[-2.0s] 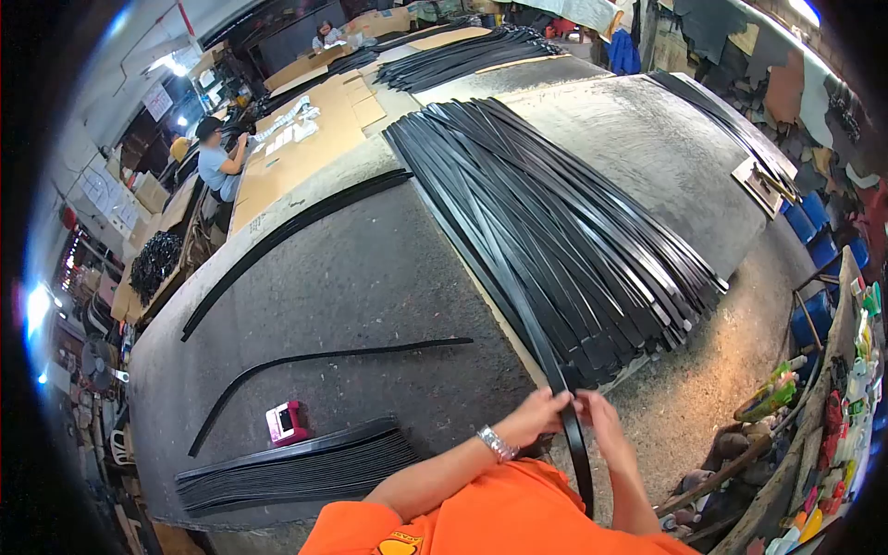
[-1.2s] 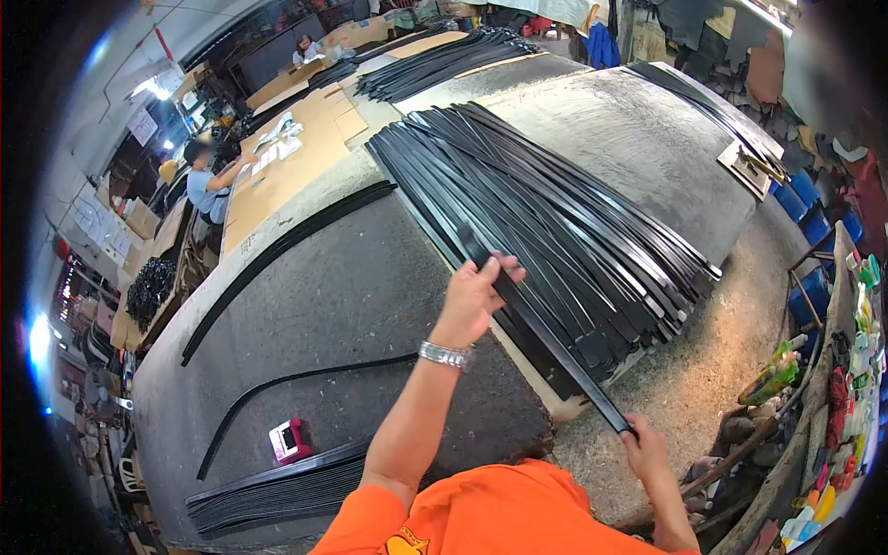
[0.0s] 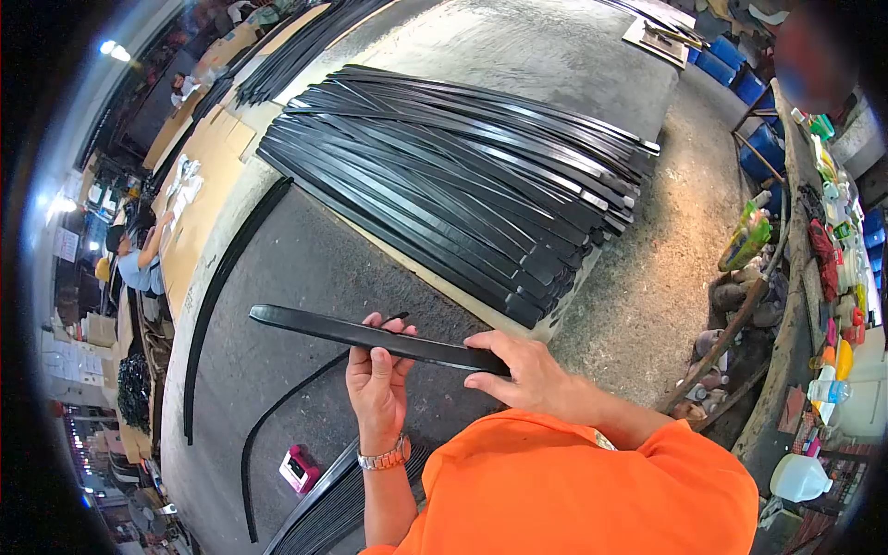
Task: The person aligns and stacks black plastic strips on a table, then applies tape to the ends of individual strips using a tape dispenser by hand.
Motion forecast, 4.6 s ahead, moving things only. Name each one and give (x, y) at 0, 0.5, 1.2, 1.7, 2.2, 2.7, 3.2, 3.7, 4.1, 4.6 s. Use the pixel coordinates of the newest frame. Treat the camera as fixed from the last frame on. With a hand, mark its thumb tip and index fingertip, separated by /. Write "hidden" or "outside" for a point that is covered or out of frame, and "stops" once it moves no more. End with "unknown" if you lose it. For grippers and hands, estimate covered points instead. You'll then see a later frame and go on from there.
long glossy black strip: (413, 348) (413, 353) (402, 352) (404, 351) (402, 353) (397, 354) (405, 354) (404, 357) (416, 363) (420, 366)
left hand: (381, 349)/(377, 317) (406, 363)/(396, 330) (399, 361)/(395, 335) (389, 358)/(387, 337) (390, 360)/(386, 335) (399, 364)/(391, 329) (399, 365)/(397, 335) (399, 366)/(396, 339) (358, 350)/(361, 340) (362, 351)/(363, 344)
right hand: (472, 381)/(470, 340) (460, 382)/(455, 344) (456, 383)/(451, 346) (458, 383)/(455, 346) (458, 383)/(453, 347) (458, 381)/(452, 346) (461, 383)/(453, 350) (460, 385)/(450, 352) (475, 389)/(464, 358) (475, 393)/(463, 363)

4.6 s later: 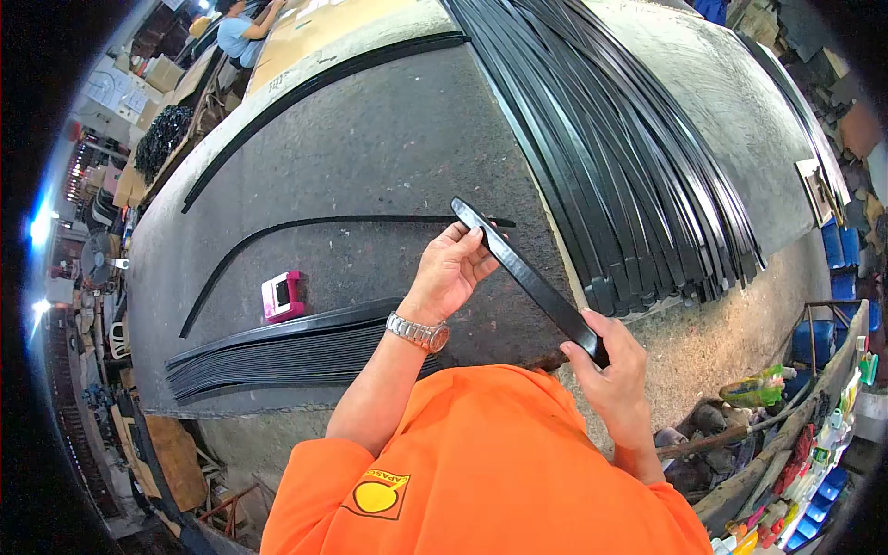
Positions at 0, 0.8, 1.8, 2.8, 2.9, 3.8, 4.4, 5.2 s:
long glossy black strip: (534, 284) (533, 281) (538, 274) (534, 264) (523, 247) (486, 226) (482, 234) (480, 231)
left hand: (476, 230)/(483, 224) (476, 231)/(477, 229) (476, 226)/(480, 213) (512, 252)/(517, 230) (543, 278)/(550, 249) (432, 199)/(438, 202) (435, 207)/(445, 196) (440, 210)/(447, 205)
right hand: (569, 345)/(587, 312) (569, 342)/(587, 310) (589, 331)/(596, 309) (583, 324)/(588, 298) (570, 310)/(578, 280) (577, 301)/(578, 286) (566, 317)/(581, 292) (567, 319)/(584, 292)

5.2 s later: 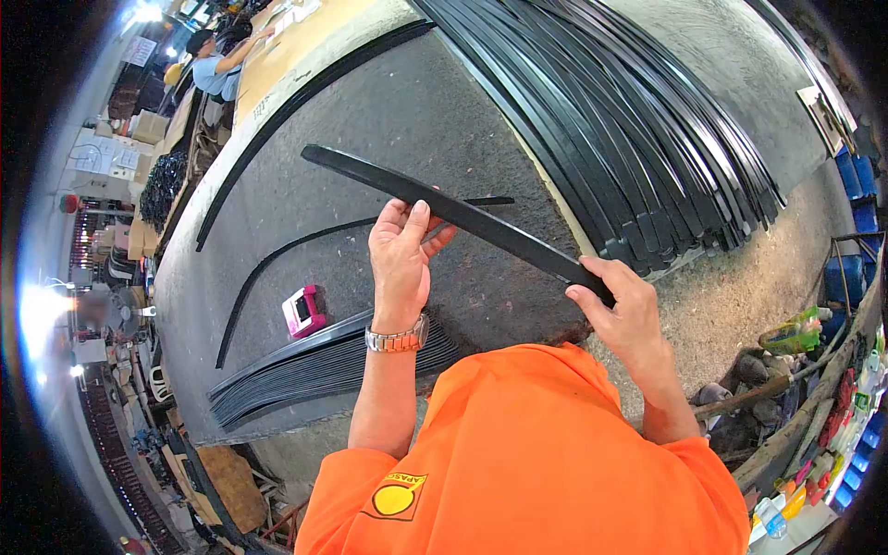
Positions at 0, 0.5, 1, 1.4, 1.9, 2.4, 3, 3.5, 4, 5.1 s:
long glossy black strip: (465, 216) (466, 217) (473, 219) (470, 221) (426, 245) (459, 245) (474, 238) (463, 258) (472, 273) (490, 204)
left hand: (421, 203)/(427, 196) (421, 203)/(422, 203) (421, 202)/(423, 201) (417, 195)/(416, 183) (176, 188)/(178, 200) (132, 221)/(137, 225) (125, 212)/(130, 219) (121, 242)/(127, 236) (126, 271)/(121, 261) (271, 24)/(279, 23)
right hand: (573, 292)/(587, 260) (571, 294)/(587, 262) (572, 294)/(587, 262) (546, 295)/(554, 247) (600, 311)/(604, 271) (641, 292)/(653, 257) (648, 295)/(663, 263) (661, 289)/(664, 272) (675, 288)/(680, 264) (654, 393)/(651, 385)

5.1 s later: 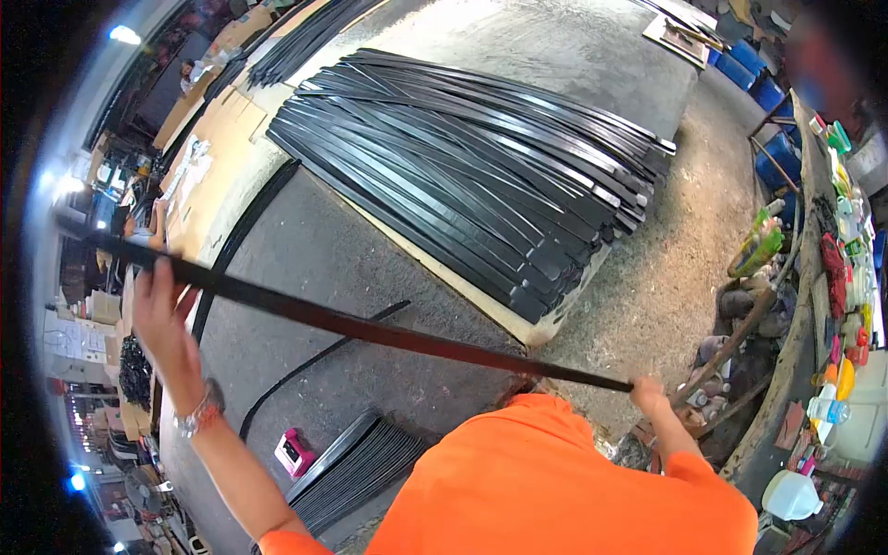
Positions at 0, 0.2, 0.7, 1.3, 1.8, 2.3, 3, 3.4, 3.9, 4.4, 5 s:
long glossy black strip: (364, 329) (383, 272) (501, 208) (437, 195) (411, 228) hidden hidden hidden hidden hidden hidden
left hand: (159, 261)/(164, 254) (199, 135)/(205, 135) (368, 194)/(353, 203) (428, 405)/(431, 405) (441, 442)/(450, 430) (388, 476)/(399, 469) (327, 524)/(335, 524) (337, 499)/(345, 497) (331, 435)/(333, 424) (328, 360)/(322, 342) (330, 363)/(327, 357)
right hand: (634, 391)/(628, 385) (635, 404)/(629, 399) (623, 312)/(617, 302) (519, 265)/(515, 236) (428, 434)/(439, 424) (381, 480)/(382, 463) (313, 526)/(322, 520) (322, 504)/(335, 496) (362, 460)/(376, 452) (417, 387)/(425, 384) (416, 388)/(419, 385)

